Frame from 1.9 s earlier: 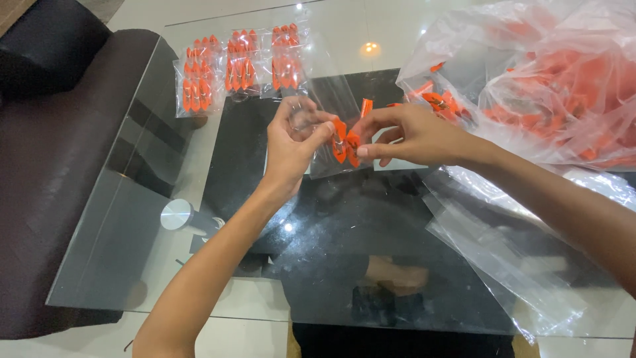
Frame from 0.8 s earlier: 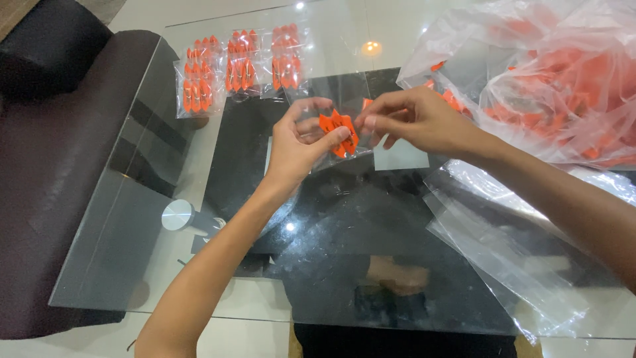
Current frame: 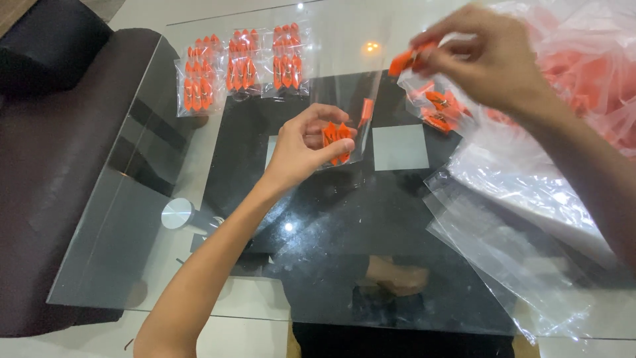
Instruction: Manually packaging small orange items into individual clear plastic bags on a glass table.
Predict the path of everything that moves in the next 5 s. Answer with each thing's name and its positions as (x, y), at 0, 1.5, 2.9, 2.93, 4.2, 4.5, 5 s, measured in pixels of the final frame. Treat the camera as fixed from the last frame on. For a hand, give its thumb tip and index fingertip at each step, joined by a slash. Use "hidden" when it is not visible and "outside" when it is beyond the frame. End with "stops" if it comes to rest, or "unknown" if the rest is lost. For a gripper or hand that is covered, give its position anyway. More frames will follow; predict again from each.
small clear plastic bag with orange clothespins: (345, 119) (360, 116) (353, 110) (353, 110) (365, 108) (365, 112) (364, 118)
orange clothespin: (412, 58) (447, 34) (364, 126) (364, 125) (361, 124) (361, 128) (359, 138)
left hand: (354, 143)/(346, 122) (359, 158)/(349, 130) (352, 142)/(349, 118) (353, 141)/(348, 119) (339, 120)/(324, 99) (342, 118)/(331, 106) (352, 124)/(342, 110)
right hand: (418, 52)/(414, 44) (437, 36)/(436, 27) (444, 8)/(449, 15) (435, 39)/(437, 29) (380, 110)/(388, 98) (376, 121)/(381, 107) (377, 123)/(378, 116)

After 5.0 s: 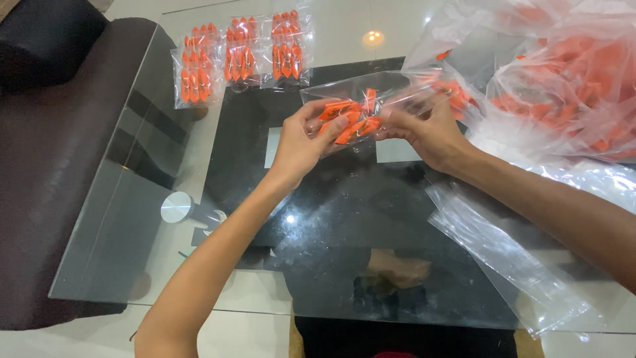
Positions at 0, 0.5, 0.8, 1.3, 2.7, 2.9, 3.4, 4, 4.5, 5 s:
small clear plastic bag with orange clothespins: (364, 109) (363, 109) (364, 110) (363, 106) (357, 101) (356, 100) (356, 100) (359, 94) (355, 100) (347, 107)
orange clothespin: (359, 130) (354, 131) (354, 133) (361, 132) (355, 132) (353, 129) (354, 128) (355, 119) (360, 124) (365, 118)
left hand: (352, 116)/(341, 101) (348, 106)/(351, 101) (348, 111)/(348, 102) (364, 128)/(352, 104) (369, 142)/(345, 94) (365, 137)/(342, 95) (365, 138)/(336, 96) (362, 131)/(348, 109) (348, 116)/(335, 100) (357, 126)/(342, 105)
right hand: (378, 115)/(379, 107) (370, 129)/(370, 117) (371, 131)/(373, 114) (379, 120)/(381, 111) (376, 120)/(372, 98) (369, 131)/(366, 106) (365, 133)/(363, 113) (374, 117)/(369, 104) (363, 140)/(361, 122) (369, 121)/(370, 110)

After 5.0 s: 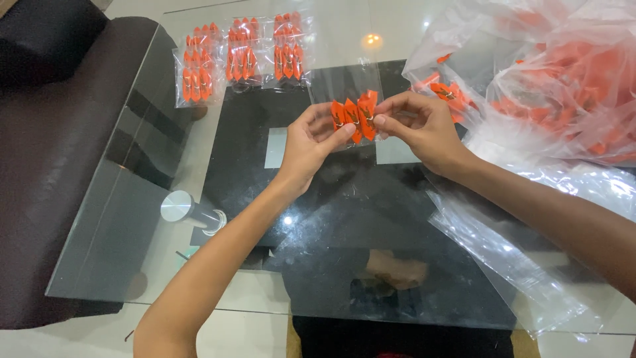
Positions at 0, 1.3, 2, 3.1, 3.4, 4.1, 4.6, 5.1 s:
small clear plastic bag with orange clothespins: (350, 107) (354, 115) (356, 120) (360, 114) (360, 117) (363, 115) (360, 119) (353, 120)
orange clothespin: (367, 118) (367, 133) (368, 140) (381, 127) (380, 130) (382, 125) (378, 130) (369, 130)
left hand: (360, 127)/(345, 106) (351, 117)/(351, 107) (346, 111)/(342, 97) (362, 146)/(346, 108) (360, 144)/(349, 114) (361, 140)/(348, 113) (357, 124)/(353, 107) (344, 115)/(340, 109)
right hand: (371, 122)/(372, 111) (370, 124)/(368, 109) (369, 123)/(368, 111) (370, 131)/(371, 110) stops

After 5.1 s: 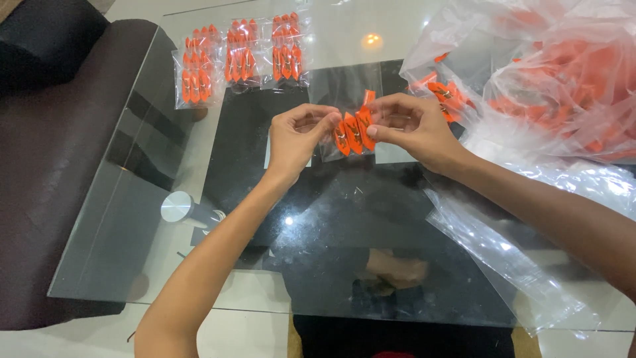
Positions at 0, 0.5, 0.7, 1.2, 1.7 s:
left hand: (341, 115)/(338, 109) (334, 105)/(334, 95) (331, 109)/(305, 84) (340, 114)/(333, 101) (331, 111)/(326, 102)
right hand: (367, 132)/(365, 106) (367, 126)/(367, 107) (378, 111)/(385, 79) (376, 113)/(370, 94) (384, 107)/(375, 101)

